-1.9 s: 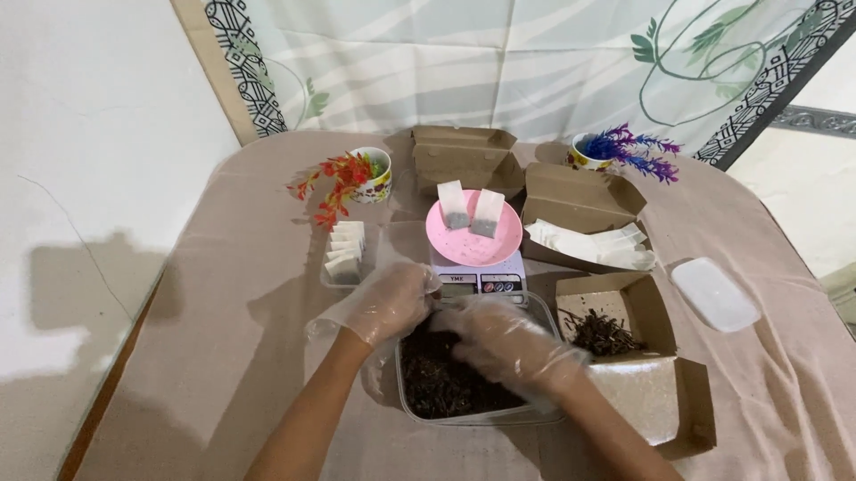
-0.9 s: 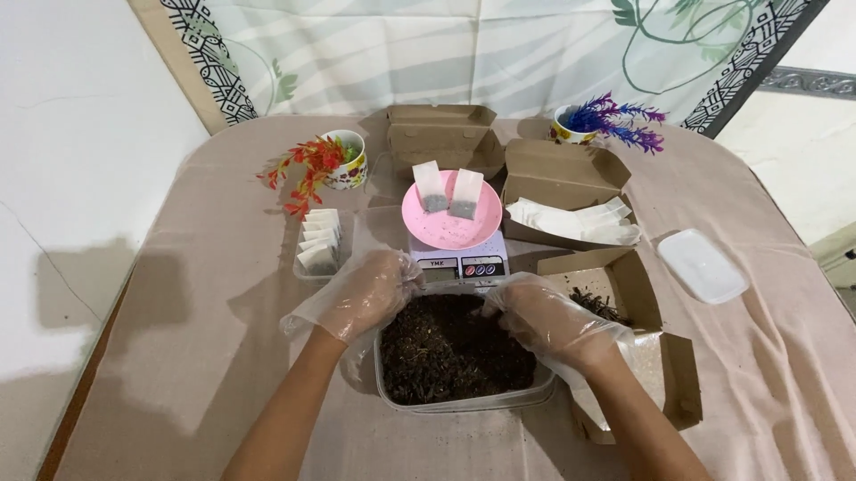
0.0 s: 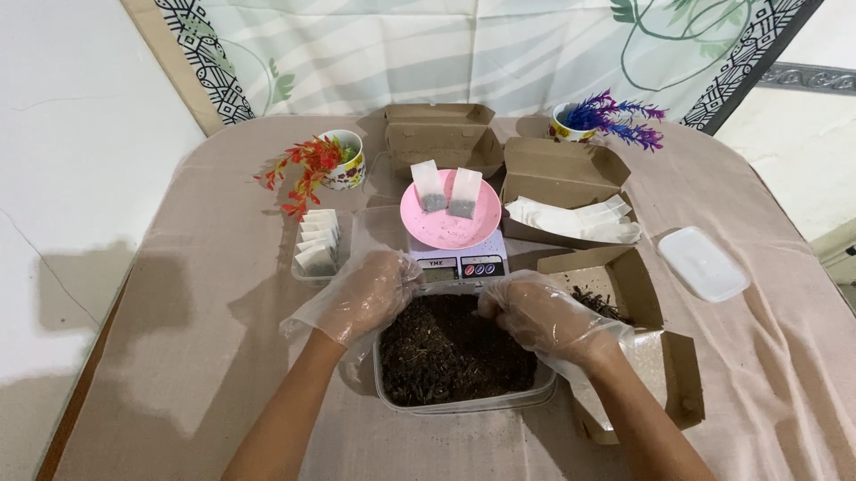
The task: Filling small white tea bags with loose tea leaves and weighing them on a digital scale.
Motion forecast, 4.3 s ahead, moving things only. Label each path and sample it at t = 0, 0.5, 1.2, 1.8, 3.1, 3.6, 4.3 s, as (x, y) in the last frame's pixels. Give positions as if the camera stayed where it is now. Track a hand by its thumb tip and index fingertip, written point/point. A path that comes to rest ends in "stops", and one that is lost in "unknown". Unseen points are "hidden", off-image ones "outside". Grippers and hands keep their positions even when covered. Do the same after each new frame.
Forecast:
left hand: (407, 282)/(410, 286) (430, 280)/(410, 291) (436, 278)/(420, 289) (429, 284)/(413, 293) (425, 280)/(425, 284) (413, 286)/(415, 295) (435, 283)/(416, 294)
right hand: (490, 315)/(485, 321) (510, 309)/(500, 314) (492, 334)/(493, 333) (500, 323)/(489, 326) (507, 334)/(501, 334) (476, 339)/(464, 337) (476, 336)/(476, 340)

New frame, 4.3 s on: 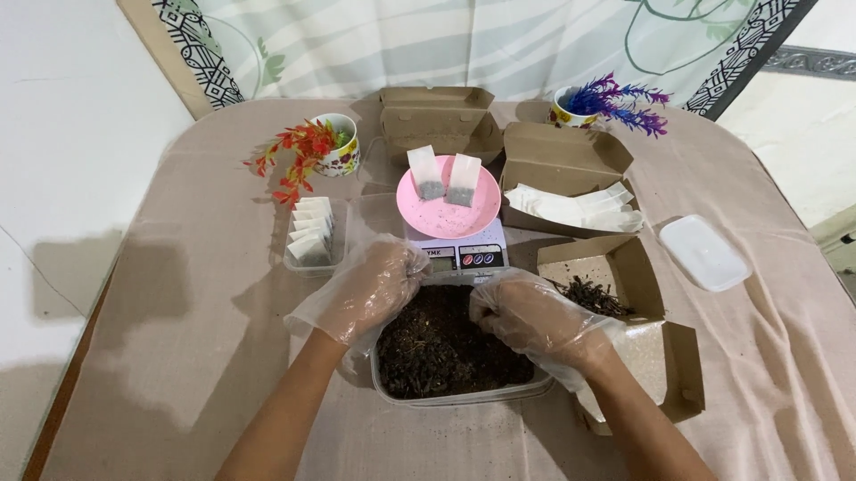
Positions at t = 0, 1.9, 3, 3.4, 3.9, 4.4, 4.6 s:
left hand: (434, 271)/(414, 283) (414, 271)/(407, 285) (424, 265)/(414, 280) (416, 269)/(409, 283) (421, 269)/(418, 281) stops
right hand: (476, 326)/(477, 329) (583, 279)/(568, 285) (502, 296)/(498, 302) (593, 265)/(590, 281) (486, 324)/(483, 322) (480, 320)/(482, 324) (494, 303)/(489, 309)

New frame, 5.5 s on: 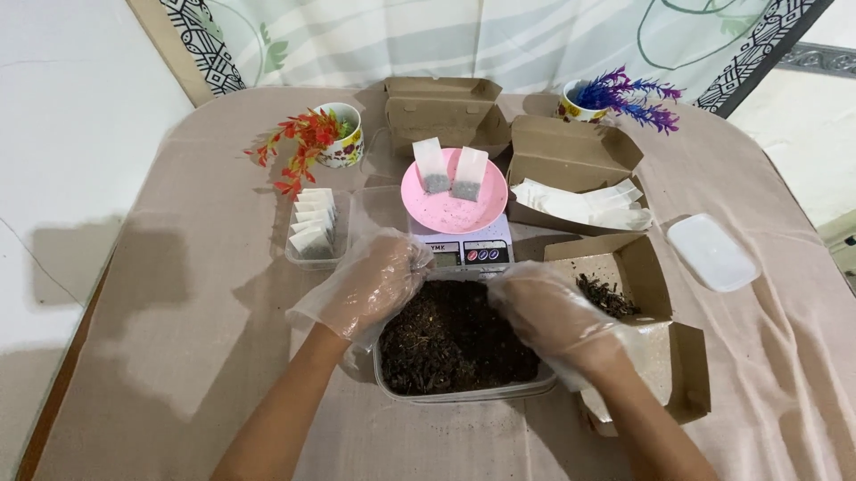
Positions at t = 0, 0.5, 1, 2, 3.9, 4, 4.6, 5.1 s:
left hand: (428, 263)/(419, 276) (425, 266)/(417, 277) (429, 266)/(413, 281) (419, 272)/(418, 270) (411, 266)/(397, 261) (412, 268)/(397, 264) (411, 264)/(395, 274) (428, 260)/(426, 256)
right hand: (513, 307)/(500, 309) (504, 309)/(499, 310) (503, 303)/(501, 312) (598, 261)/(600, 269) (498, 302)/(480, 305) (502, 304)/(480, 301) (532, 312)/(526, 317) (526, 316)/(522, 325)

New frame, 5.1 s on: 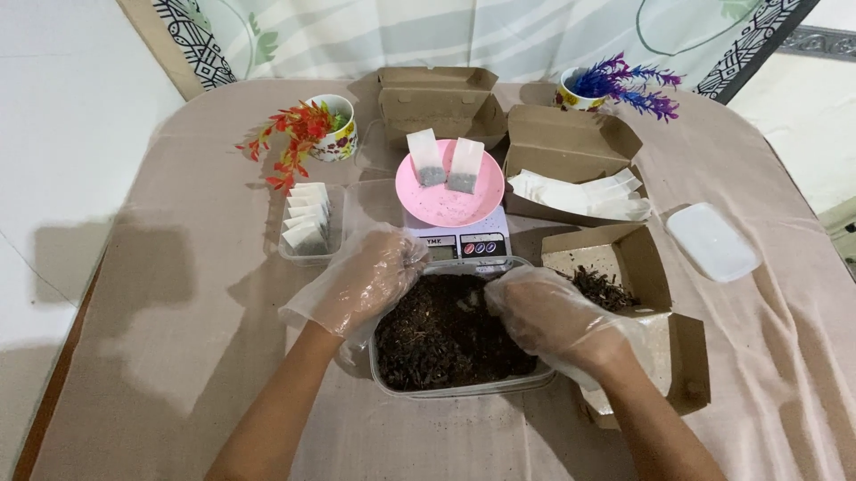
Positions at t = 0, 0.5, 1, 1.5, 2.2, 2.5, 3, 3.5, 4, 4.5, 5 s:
left hand: (427, 254)/(425, 250) (412, 259)/(415, 254) (427, 262)/(428, 264) (424, 261)/(431, 260) (419, 259)/(419, 258) (413, 260)/(407, 260) (395, 239)/(390, 242) (425, 254)/(418, 268) (410, 259)/(399, 276) (414, 257)/(408, 265) (426, 253)/(429, 255)
right hand: (526, 309)/(522, 319) (528, 291)/(517, 309) (532, 321)/(523, 315) (517, 313)/(500, 306) (502, 318)/(489, 308) (498, 309)/(494, 311) (520, 284)/(515, 293) (496, 303)/(496, 313) (491, 320)/(476, 316) (500, 347)/(483, 311) (503, 321)/(513, 310)

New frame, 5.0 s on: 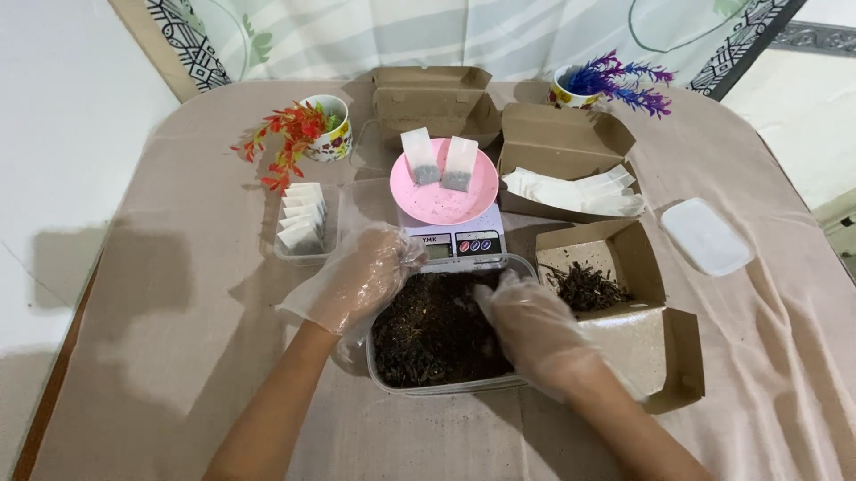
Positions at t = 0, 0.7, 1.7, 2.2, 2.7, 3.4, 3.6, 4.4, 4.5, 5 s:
left hand: (422, 252)/(425, 254) (401, 238)/(409, 249) (416, 246)/(420, 251) (404, 243)/(398, 255) (409, 258)/(399, 271) (422, 250)/(427, 251) (420, 249)/(425, 250) stops
right hand: (499, 318)/(509, 307) (535, 294)/(549, 284) (518, 316)/(504, 309) (512, 289)/(497, 295) (542, 262)/(534, 269) (509, 290)/(501, 300) (501, 290)/(499, 296) (506, 304)/(503, 302) (503, 312)/(500, 307) (506, 299)/(492, 307)

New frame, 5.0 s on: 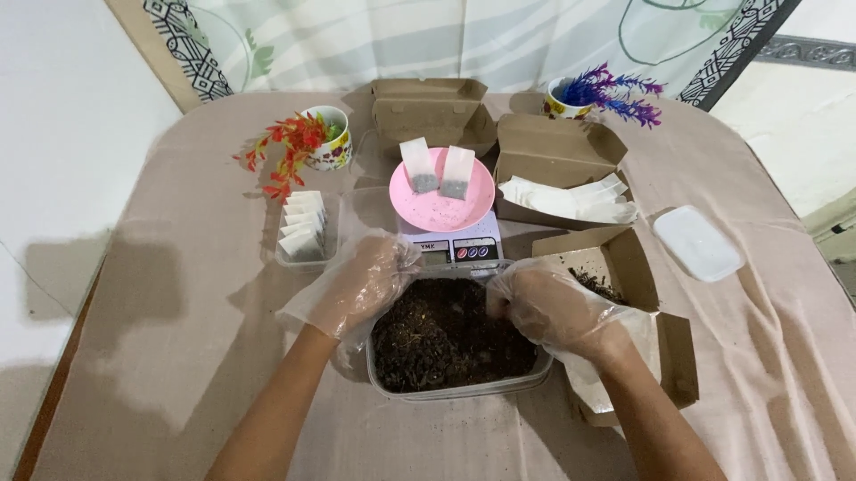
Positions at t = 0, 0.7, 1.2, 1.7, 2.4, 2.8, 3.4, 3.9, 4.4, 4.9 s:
empty white tea bag: hidden hidden hidden hidden hidden (565, 191) (598, 145) (509, 235) (479, 251) (507, 265)
left hand: (412, 257)/(418, 261) (438, 271)/(434, 283) (535, 345)/(494, 370) (435, 260)/(417, 284) (464, 265)/(468, 254) (457, 264)/(464, 252) (453, 259)/(461, 249) (482, 213)/(463, 229) (446, 198)/(439, 234) (419, 178)/(419, 196)
right hand: (503, 305)/(488, 313) (506, 257)/(477, 258) (539, 244)/(481, 203) (513, 301)/(531, 315) (549, 203)/(547, 200) (563, 184)/(560, 194) (609, 121)/(606, 124) (501, 203)/(510, 200) (458, 275)/(472, 271) (482, 237)/(494, 255)

